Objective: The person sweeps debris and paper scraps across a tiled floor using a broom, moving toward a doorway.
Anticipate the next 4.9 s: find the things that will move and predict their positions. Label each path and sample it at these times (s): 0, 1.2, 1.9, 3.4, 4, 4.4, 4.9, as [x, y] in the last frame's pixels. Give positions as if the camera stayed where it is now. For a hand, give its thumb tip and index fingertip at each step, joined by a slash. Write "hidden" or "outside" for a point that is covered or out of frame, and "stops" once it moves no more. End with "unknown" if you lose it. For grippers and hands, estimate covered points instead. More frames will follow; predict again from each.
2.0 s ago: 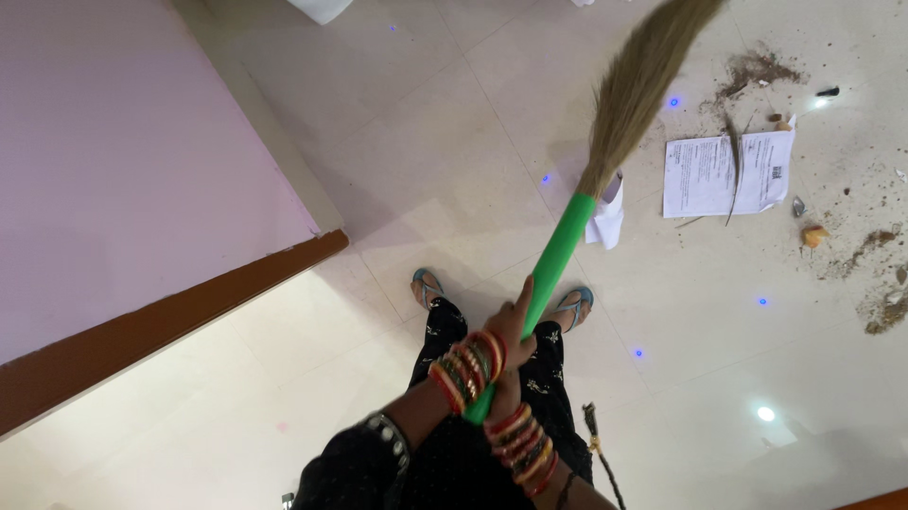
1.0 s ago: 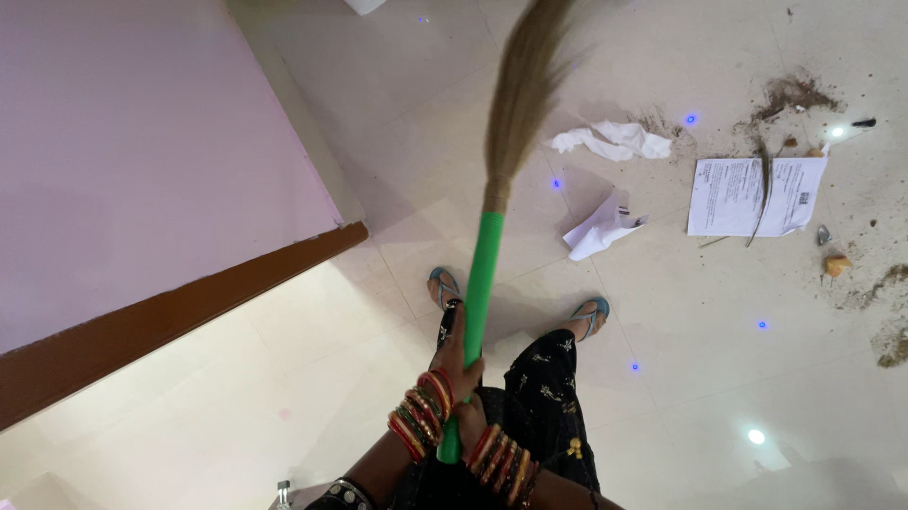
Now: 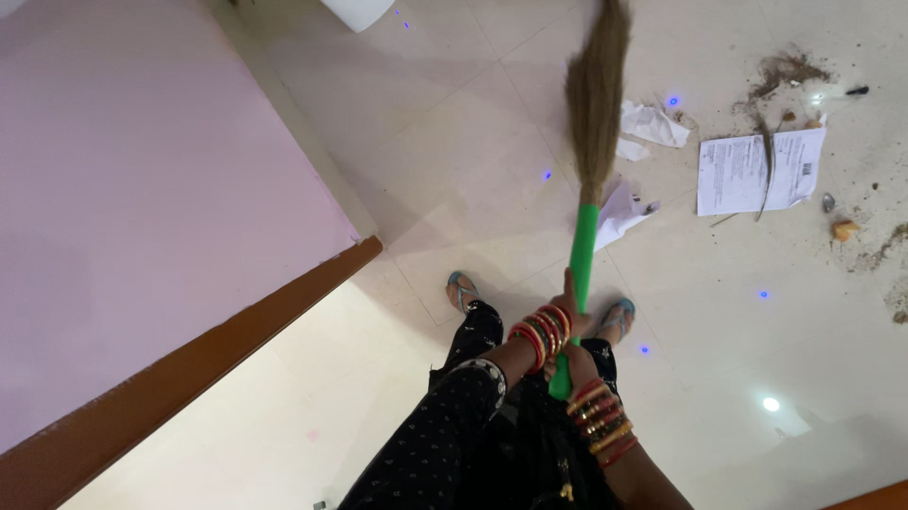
grass broom with green handle: [587, 210] [782, 248] [751, 294] [723, 128] [531, 190] [479, 69] [581, 89]
crumpled white paper: [621, 215] [798, 119] [744, 74] stops
white tissue strip: [648, 127] [720, 134] hidden hidden hidden hidden hidden
left hand: [582, 317]/[556, 268] [803, 386]/[758, 329] [801, 414]/[742, 365] [744, 239]/[700, 187] [615, 274]/[562, 254] [542, 174]/[493, 150] [604, 195]/[566, 158]
right hand: [558, 338]/[552, 349] [753, 424]/[747, 425] [772, 449]/[767, 450] [710, 269]/[701, 279] [618, 322]/[617, 325] [537, 221]/[535, 223] [586, 223]/[580, 234]

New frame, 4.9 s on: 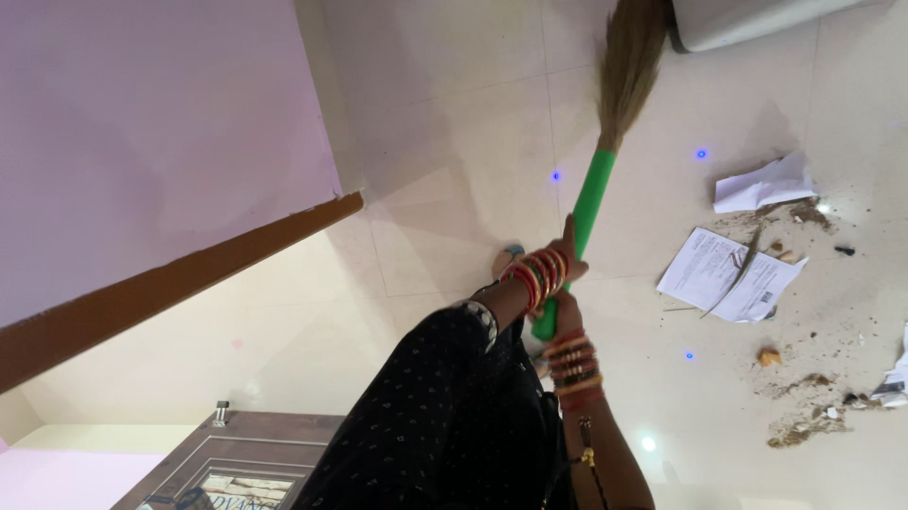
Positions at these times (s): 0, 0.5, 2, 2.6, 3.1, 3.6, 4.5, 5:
grass broom with green handle: [603, 159] [580, 293] [343, 206] [416, 176] [593, 283] [523, 295] [543, 371] [453, 417]
left hand: [580, 266]/[563, 214] [554, 409]/[535, 351] [393, 298]/[356, 267] [442, 269]/[414, 230] [537, 384]/[538, 325] [533, 394]/[512, 349] [554, 455]/[528, 408] [510, 499]/[474, 470]
right hand: [553, 284]/[544, 292] [522, 434]/[512, 434] [391, 333]/[391, 339] [430, 297]/[424, 304] [512, 388]/[503, 382] [517, 416]/[510, 422] [541, 474]/[535, 482] outside

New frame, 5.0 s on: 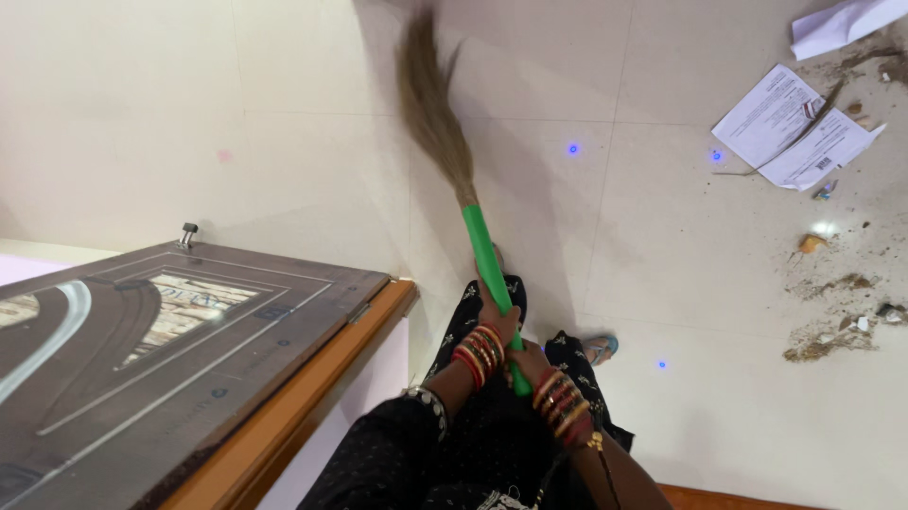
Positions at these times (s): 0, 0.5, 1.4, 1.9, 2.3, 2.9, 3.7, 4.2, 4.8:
grass broom with green handle: [471, 210] [658, 259] [636, 280] [523, 224] [553, 168] [633, 98] [584, 3] outside outside
left hand: [518, 310]/[481, 278] [652, 380]/[619, 327] [644, 412]/[609, 357] [563, 316]/[526, 282] [551, 294]/[522, 243] [599, 219]/[581, 165] [540, 130]/[529, 81] [493, 34]/outside outside
right hand: [506, 352]/[505, 351] [624, 408]/[618, 407] [616, 441]/[608, 436] [552, 347]/[547, 350] [525, 325]/[519, 322] [569, 237]/[558, 246] [510, 152]/[497, 157] [472, 67]/[467, 79] [463, 56]/[462, 68]

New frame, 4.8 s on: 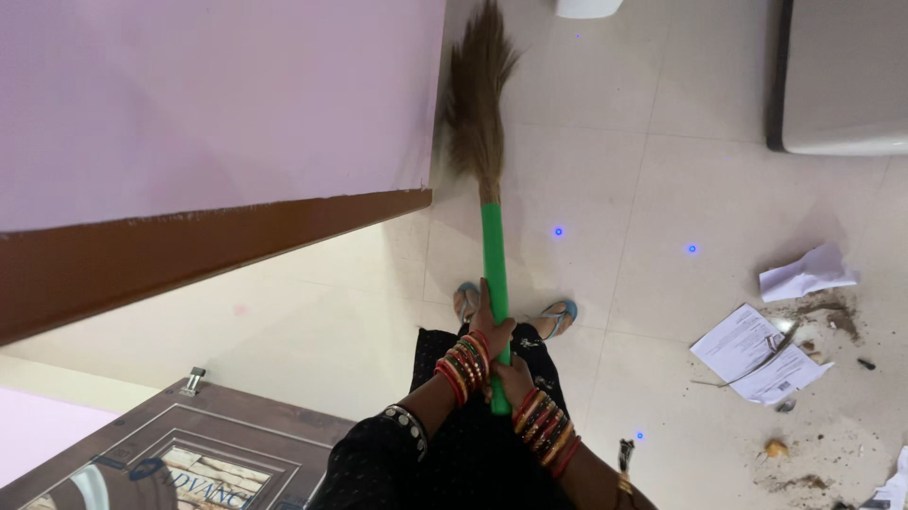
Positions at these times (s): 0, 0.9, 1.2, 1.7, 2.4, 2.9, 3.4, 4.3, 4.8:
grass broom with green handle: [491, 210] [486, 48] [473, 41] [456, 58] [487, 113] [605, 250] [593, 183] [678, 143] [636, 167]
left hand: [510, 321]/[478, 276] [488, 147]/[465, 105] [475, 167]/[449, 116] [468, 175]/[436, 122] [488, 212]/[466, 167] [541, 354]/[543, 295] [541, 288]/[537, 233] [613, 232]/[626, 187] [606, 268]/[593, 210]
right hand: [491, 360]/[489, 368] [467, 182]/[453, 187] [454, 203]/[441, 208] [447, 219]/[438, 221] [469, 242]/[459, 246] [505, 367]/[491, 359] [511, 305]/[498, 302] [592, 243]/[581, 239] [566, 288]/[554, 290]

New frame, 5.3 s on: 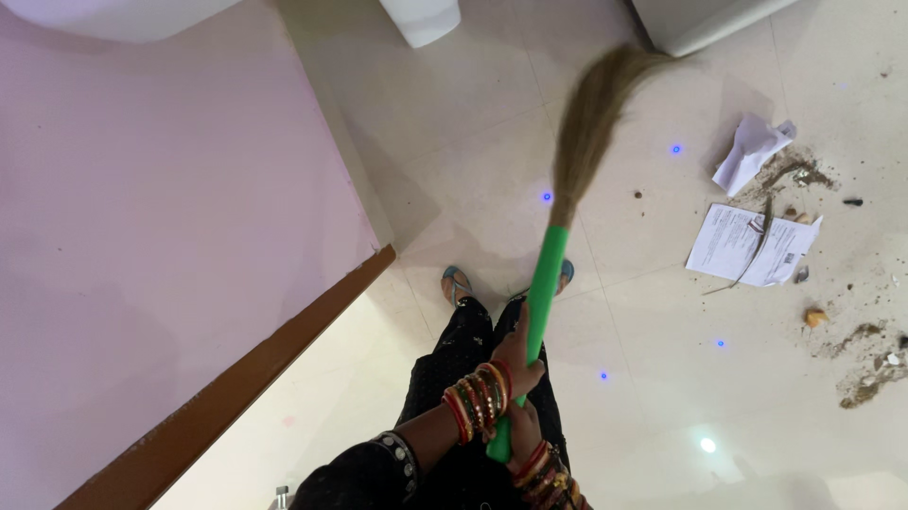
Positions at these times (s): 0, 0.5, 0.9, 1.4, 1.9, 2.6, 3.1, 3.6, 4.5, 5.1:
grass broom with green handle: [556, 234] [607, 275] [551, 275] [681, 258] [752, 243] [680, 241] [769, 232] [713, 284] [907, 173] [678, 298]
left hand: [538, 357]/[522, 296] [594, 380]/[576, 325] [573, 402]/[542, 348] [674, 365]/[649, 310] [721, 366]/[710, 300] [630, 353]/[630, 286] [690, 303]/[685, 256] [637, 343]/[641, 307] [794, 191]/[798, 163] [608, 291]/[608, 270]
right hand: [508, 386]/[493, 388] [569, 400]/[560, 409] [542, 446]/[537, 444] [636, 391]/[629, 394] [652, 395]/[645, 392] [565, 366]/[570, 365] [662, 306]/[655, 311] [567, 322]/[562, 331] [794, 160]/[774, 161] [608, 246]/[597, 248]

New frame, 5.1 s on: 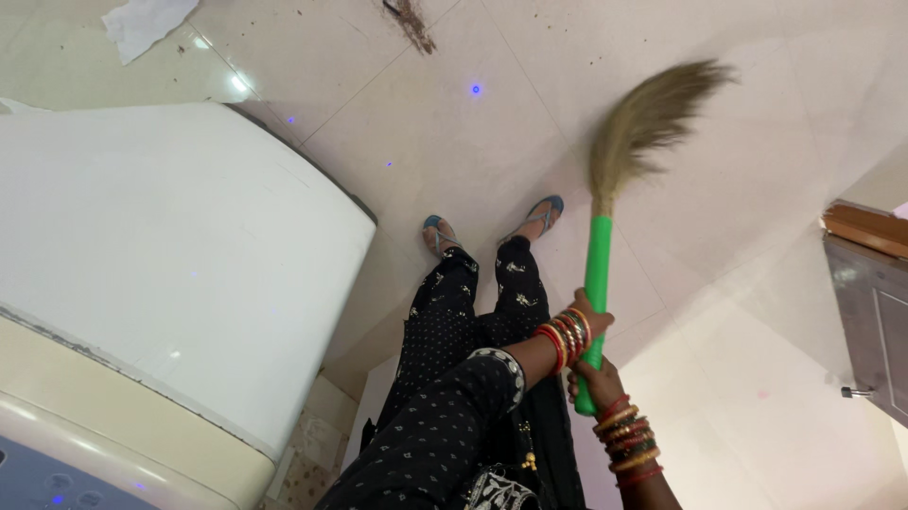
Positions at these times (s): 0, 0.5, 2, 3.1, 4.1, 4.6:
grass broom with green handle: [602, 222] [498, 33] [770, 26] outside outside [701, 108]
left hand: [607, 319]/[583, 291] [540, 149]/[513, 135] [761, 153]/[726, 145] [807, 1]/[774, 13] [835, 36]/[799, 26] [686, 208]/[661, 198]
right hand: [570, 361]/[572, 358] [522, 214]/[522, 206] [718, 204]/[718, 193] [743, 72]/[745, 68] [791, 89]/[795, 88] [626, 246]/[629, 244]

